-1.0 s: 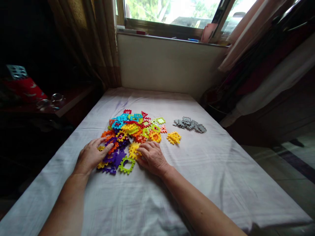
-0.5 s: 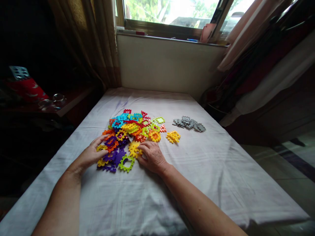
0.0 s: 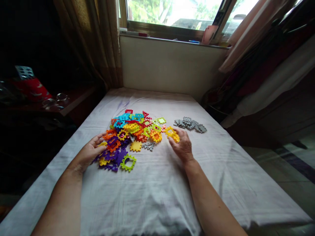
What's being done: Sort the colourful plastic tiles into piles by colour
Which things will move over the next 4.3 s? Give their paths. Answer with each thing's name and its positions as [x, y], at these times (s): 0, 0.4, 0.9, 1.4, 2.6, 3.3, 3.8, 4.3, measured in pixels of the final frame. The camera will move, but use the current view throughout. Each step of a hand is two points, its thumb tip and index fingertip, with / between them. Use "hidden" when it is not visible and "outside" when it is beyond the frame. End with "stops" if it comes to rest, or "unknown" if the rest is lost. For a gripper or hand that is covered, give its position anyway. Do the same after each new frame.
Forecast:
yellow open-centred tile: [170, 132] [174, 137] [175, 136] [175, 136] hidden hidden hidden hidden
yellow perforated tile: [156, 136] [156, 136] [156, 136] [155, 137] [178, 143] [178, 143] hidden hidden
yellow window tile: [104, 161] [104, 161] [104, 161] [104, 161] [104, 161] [103, 157] [175, 139] hidden
left hand: [109, 146]/[107, 134] [107, 138]/[102, 128] [135, 151]/[130, 132] [143, 156]/[142, 137] [112, 144]/[106, 131] [106, 141]/[107, 137] [106, 139]/[107, 136] [126, 154]/[123, 136]
right hand: [169, 138]/[171, 130] [179, 139]/[182, 134] [162, 141]/[160, 141] [161, 139]/[159, 138] [141, 146]/[140, 147] [106, 160]/[110, 158] [178, 134]/[177, 132] [165, 139]/[163, 137]

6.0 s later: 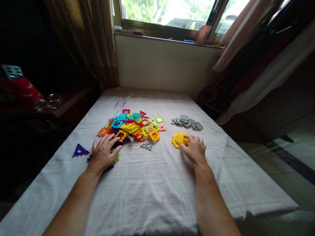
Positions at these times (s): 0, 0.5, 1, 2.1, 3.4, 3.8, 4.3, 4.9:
yellow frame tile: [121, 136] [124, 146] [139, 152] [181, 137] hidden hidden hidden hidden
yellow cut-out tile: [154, 136] [154, 136] [154, 136] [154, 136] [182, 135] [183, 136] [185, 138] hidden
solid yellow tile: hidden hidden hidden hidden hidden hidden [160, 137] [181, 135]
left hand: [118, 146]/[119, 139] [124, 148]/[125, 144] [135, 151]/[137, 148] [121, 143]/[123, 137] stops
right hand: [182, 144]/[183, 137] [154, 146]/[152, 145] [143, 151]/[141, 149] [177, 137]/[177, 135] [182, 134]/[180, 132] [170, 137]/[168, 136] [159, 138]/[158, 139] [187, 130]/[184, 129]

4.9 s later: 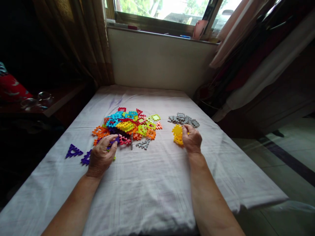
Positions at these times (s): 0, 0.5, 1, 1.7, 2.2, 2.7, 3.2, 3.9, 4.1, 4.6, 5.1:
yellow toothed tile: [125, 125] [125, 125] [125, 125] [123, 123] [135, 138] [182, 132] hidden hidden hidden hidden hidden
yellow four-hole tile: hidden hidden hidden [122, 127] [137, 146] [132, 144] [135, 147] [174, 133] [178, 134] [177, 134] hidden
left hand: [116, 142]/[117, 136] [115, 142]/[117, 136] [109, 139]/[111, 135] [106, 138]/[109, 134] [132, 148]/[130, 142] [128, 147]/[128, 142] [130, 148]/[130, 143] [129, 147]/[130, 141] [125, 145]/[126, 140] [112, 140]/[113, 136] [110, 139]/[111, 134]
right hand: [183, 127]/[181, 127] [193, 130]/[191, 129] [138, 132]/[137, 131] [128, 123]/[127, 124] [140, 139]/[137, 140] [189, 130]/[187, 128] [175, 135]/[171, 131] [178, 131]/[177, 132] [183, 133]/[182, 132] [143, 133]/[141, 134] [127, 130]/[135, 127]

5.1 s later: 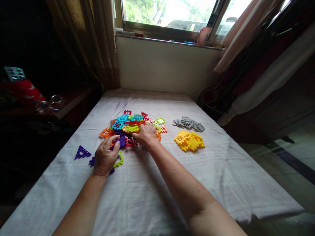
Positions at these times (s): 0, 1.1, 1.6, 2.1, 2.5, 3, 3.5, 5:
yellow lattice tile: [132, 129] [187, 135] [187, 138] hidden hidden hidden hidden hidden
solid yellow square tile: hidden hidden hidden hidden hidden [130, 128] [162, 127] hidden
right hand: [133, 133]/[140, 130] [190, 133]/[189, 140] [197, 134]/[197, 134] [123, 132]/[124, 132] [124, 131]/[124, 131] [129, 129]/[129, 131] [166, 123]/[163, 126] [181, 125]/[194, 117]

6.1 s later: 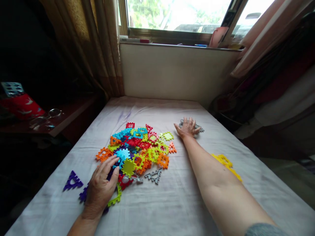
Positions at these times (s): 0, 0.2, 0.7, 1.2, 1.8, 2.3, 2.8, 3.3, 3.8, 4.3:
pile of yellow tiles: [225, 165] [225, 165] [225, 165] [225, 165] [225, 165] [216, 169] [218, 157] stops
left hand: [118, 168]/[119, 160] [121, 170]/[122, 160] [125, 174]/[129, 166] [127, 174]/[129, 165] [126, 175]/[127, 165] [126, 176]/[127, 167] [126, 175]/[128, 166] [88, 168]/[83, 160] unknown
right hand: [175, 124]/[184, 118] [161, 132]/[165, 126] [155, 163]/[153, 162] [145, 158]/[149, 154] [169, 161]/[173, 159] [196, 168]/[204, 156] [198, 148]/[203, 141] [151, 185]/[156, 156] [156, 151]/[155, 144] [147, 163]/[147, 156]

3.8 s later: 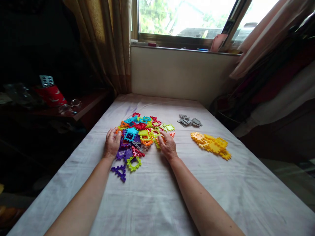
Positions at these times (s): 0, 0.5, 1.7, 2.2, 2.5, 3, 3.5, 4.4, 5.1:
pile of mixed-colour tiles: [138, 138] [138, 137] [137, 138] [136, 135] [135, 134] stops
right hand: [159, 137]/[157, 132] [151, 145]/[151, 140] [155, 122]/[158, 120] [130, 160]/[132, 141] [121, 174]/[123, 152] [124, 165]/[124, 150] [158, 145]/[159, 138] [146, 148]/[146, 146] [153, 142]/[150, 143]

